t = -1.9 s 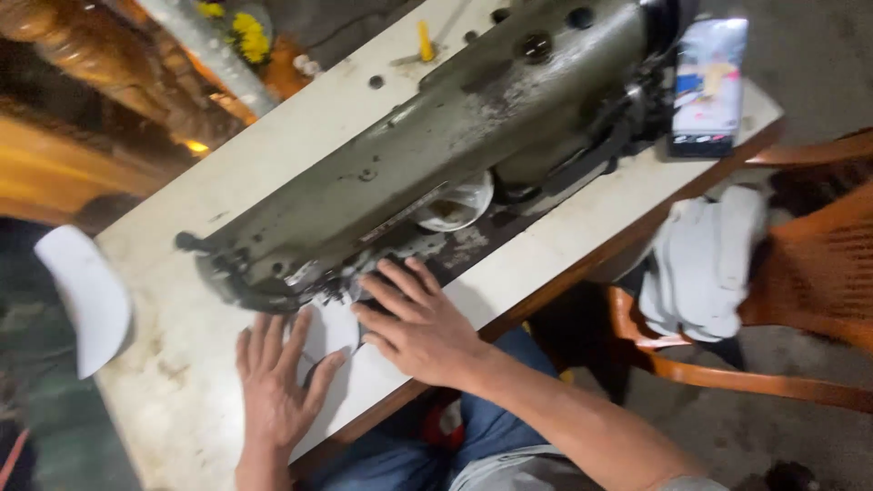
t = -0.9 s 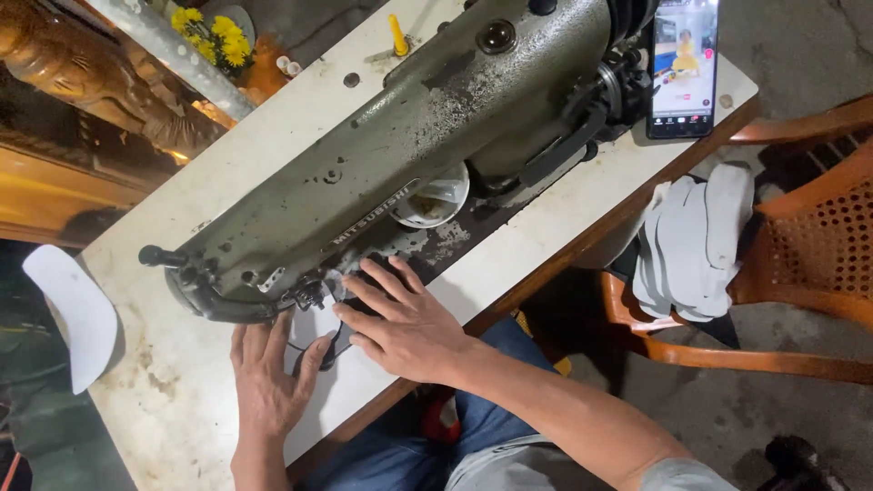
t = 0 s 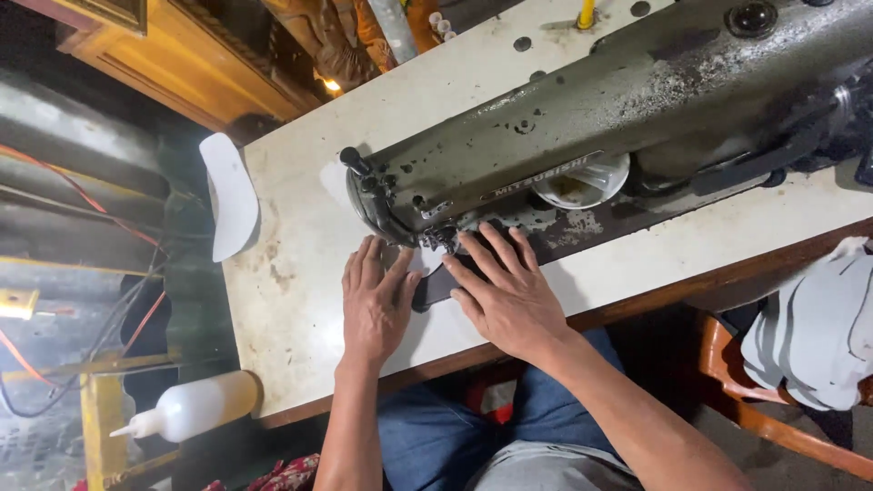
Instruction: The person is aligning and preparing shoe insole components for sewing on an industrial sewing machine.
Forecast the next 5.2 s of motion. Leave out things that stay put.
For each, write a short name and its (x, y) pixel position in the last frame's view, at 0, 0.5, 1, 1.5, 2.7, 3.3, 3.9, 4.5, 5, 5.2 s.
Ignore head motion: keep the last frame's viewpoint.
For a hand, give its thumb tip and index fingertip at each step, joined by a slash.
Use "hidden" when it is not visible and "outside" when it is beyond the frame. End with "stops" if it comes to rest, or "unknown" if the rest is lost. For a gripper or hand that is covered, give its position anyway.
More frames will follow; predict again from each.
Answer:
white fabric insole piece: (416, 259) (350, 236) (361, 263) (368, 305) (415, 298) (424, 303) (428, 300) (436, 286) (437, 282) (436, 279)
left hand: (418, 276)/(411, 250) (425, 278)/(417, 249) (428, 284)/(415, 255) (427, 293)/(420, 266) (427, 371)/(414, 342) (444, 376)/(432, 348) (442, 367)/(436, 341) (456, 348)/(448, 330) (455, 338)/(440, 304) (454, 334)/(438, 301)

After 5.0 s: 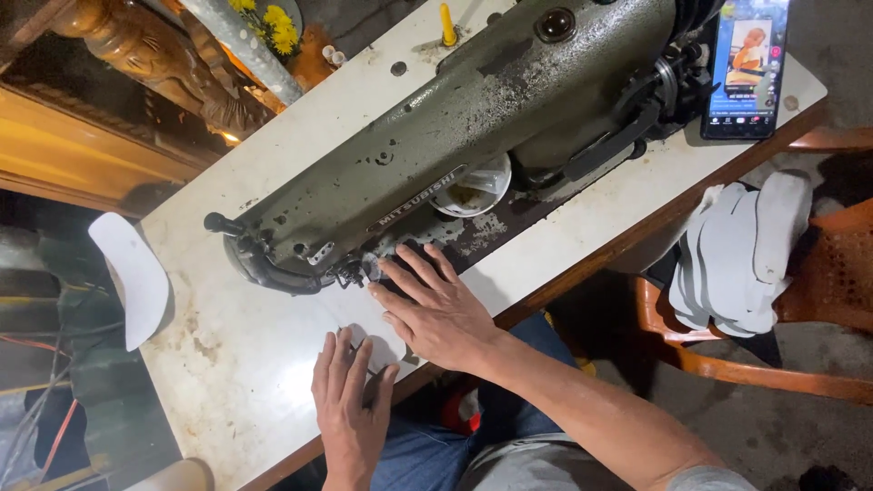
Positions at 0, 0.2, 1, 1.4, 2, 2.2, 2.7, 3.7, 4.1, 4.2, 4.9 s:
white fabric insole piece: (362, 319) (360, 316) (361, 314) (358, 311) (355, 305) (353, 303) (346, 299) (290, 279) (289, 329) (292, 341) (353, 350)
left hand: (394, 369)/(369, 340) (392, 366)/(367, 337) (380, 350)/(358, 326) (372, 341)/(351, 319) (366, 331)/(342, 300) (361, 327)/(338, 294) (358, 315)/(337, 287) (357, 310)/(335, 291) (371, 323)/(343, 298) (374, 328)/(343, 302) (416, 400)/(366, 362)

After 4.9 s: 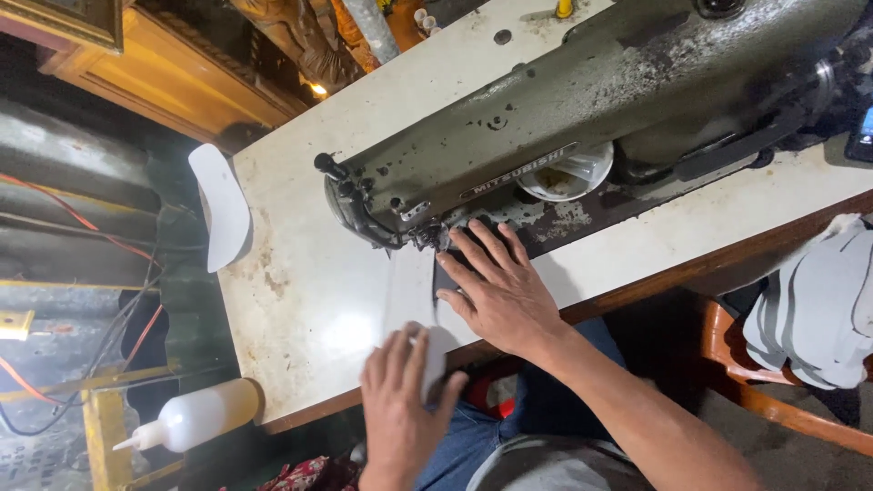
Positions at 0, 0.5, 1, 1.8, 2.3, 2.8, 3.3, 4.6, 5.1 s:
white fabric insole piece: (412, 311) (438, 305) (430, 301) (426, 288) (433, 279) (434, 269) (428, 265) (380, 234) (372, 225)
white fabric insole piece: hidden hidden hidden hidden (829, 287) (830, 291) (834, 289) (375, 436) (419, 382)
left hand: (464, 372)/(422, 325) (486, 387)/(462, 348) (475, 376)/(443, 333) (463, 359)/(429, 320) (462, 346)/(429, 305) (456, 329)/(425, 286) (453, 321)/(422, 280) (412, 306)/(397, 277) (402, 296)/(393, 270)
right hand: (441, 295)/(439, 255) (444, 293)/(440, 257) (458, 292)/(483, 313) (460, 310)/(455, 276) (657, 335)/(638, 334) (770, 339)/(825, 334) (799, 337)/(807, 333) (449, 481)/(443, 458) (489, 348)/(439, 342)

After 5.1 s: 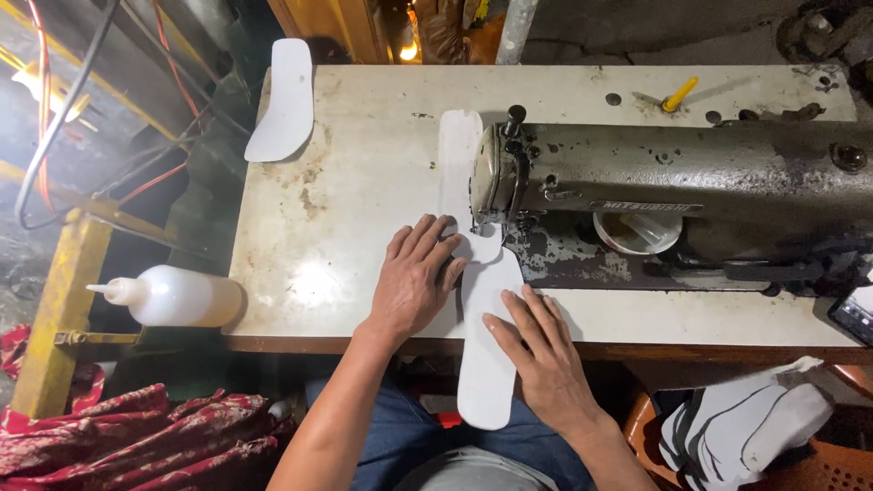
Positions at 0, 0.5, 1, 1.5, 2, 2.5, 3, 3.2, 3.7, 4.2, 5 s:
white fabric insole piece: (458, 188) (461, 178) (459, 163) (453, 153) (414, 145) (364, 166) (361, 158) (292, 94) (305, 107) stops
white fabric insole piece: (490, 338) (474, 329) (468, 299) (465, 300) (467, 290) (485, 282) (521, 272) (522, 262) (516, 254) (555, 257) (540, 260)
left hand: (462, 263)/(459, 236) (456, 239)/(456, 220) (463, 238)/(459, 206) (464, 227)/(455, 205) (439, 208)/(421, 194) (389, 228)/(376, 211) (352, 225)/(357, 204) (279, 162)/(278, 140) (359, 237)/(357, 205) (490, 340)/(489, 288) (480, 319)/(474, 277)
right hand: (526, 340)/(487, 316) (498, 327)/(477, 311) (499, 310)/(477, 290) (495, 304)/(473, 282) (494, 325)/(472, 273) (482, 325)/(474, 282) (504, 316)/(488, 274) (486, 321)/(482, 276) (493, 323)/(481, 275) (519, 319)/(510, 283) outside

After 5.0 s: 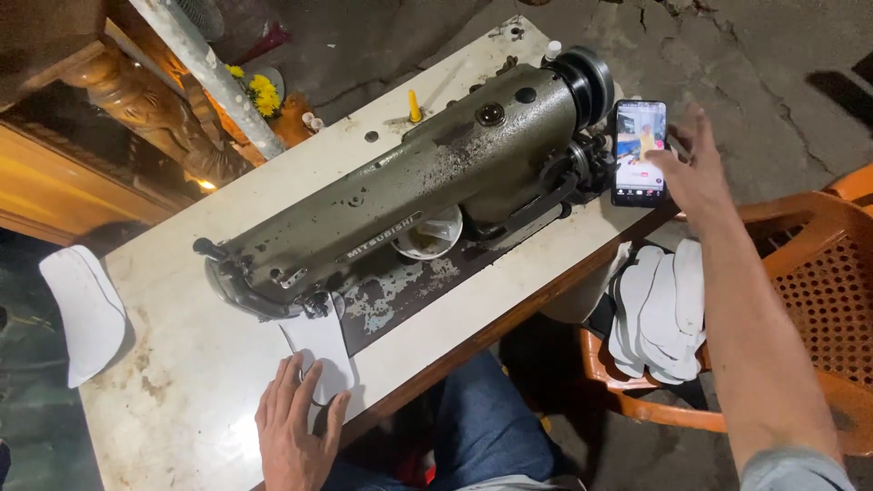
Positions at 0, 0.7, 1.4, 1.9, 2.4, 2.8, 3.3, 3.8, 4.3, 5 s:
white fabric insole piece: (318, 341) (319, 342) (315, 342) (319, 338) (315, 332) (308, 330) (287, 316) (236, 331) (251, 377) (309, 377)
left hand: (348, 399)/(321, 366) (342, 384)/(315, 354) (329, 370)/(308, 343) (328, 357)/(300, 321) (328, 344)/(300, 307) (328, 342)/(293, 300) (327, 340)/(297, 307) (327, 351)/(305, 324) (330, 359)/(310, 332) (340, 397)/(328, 361)
right hand: (649, 147)/(700, 106) (617, 220)/(633, 199) (345, 355)/(338, 328) (351, 353)/(340, 327) (349, 360)/(336, 330) (344, 356)/(331, 325) (333, 359)/(333, 322) (333, 360)/(331, 324) (332, 361)/(331, 326) (341, 354)/(333, 320)

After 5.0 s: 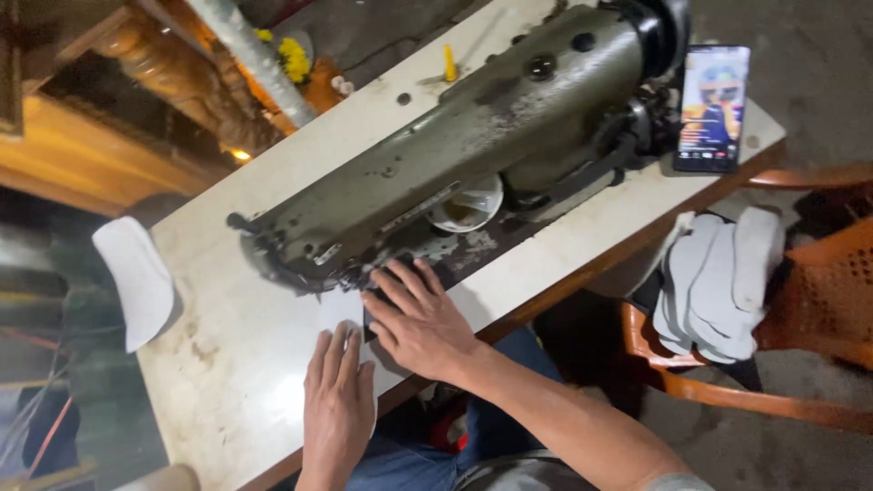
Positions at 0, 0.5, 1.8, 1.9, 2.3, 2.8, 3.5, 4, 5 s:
white fabric insole piece: (342, 348) (361, 350) (356, 335) (355, 327) (360, 326) (360, 320) (355, 320) (353, 318) (349, 312)
left hand: (374, 368)/(361, 333) (388, 369)/(367, 332) (413, 380)/(388, 344) (414, 379)/(389, 343) (402, 378)/(377, 342) (390, 372)/(367, 337) (376, 364)/(351, 329) (367, 355)/(344, 319) (362, 337)/(339, 304)

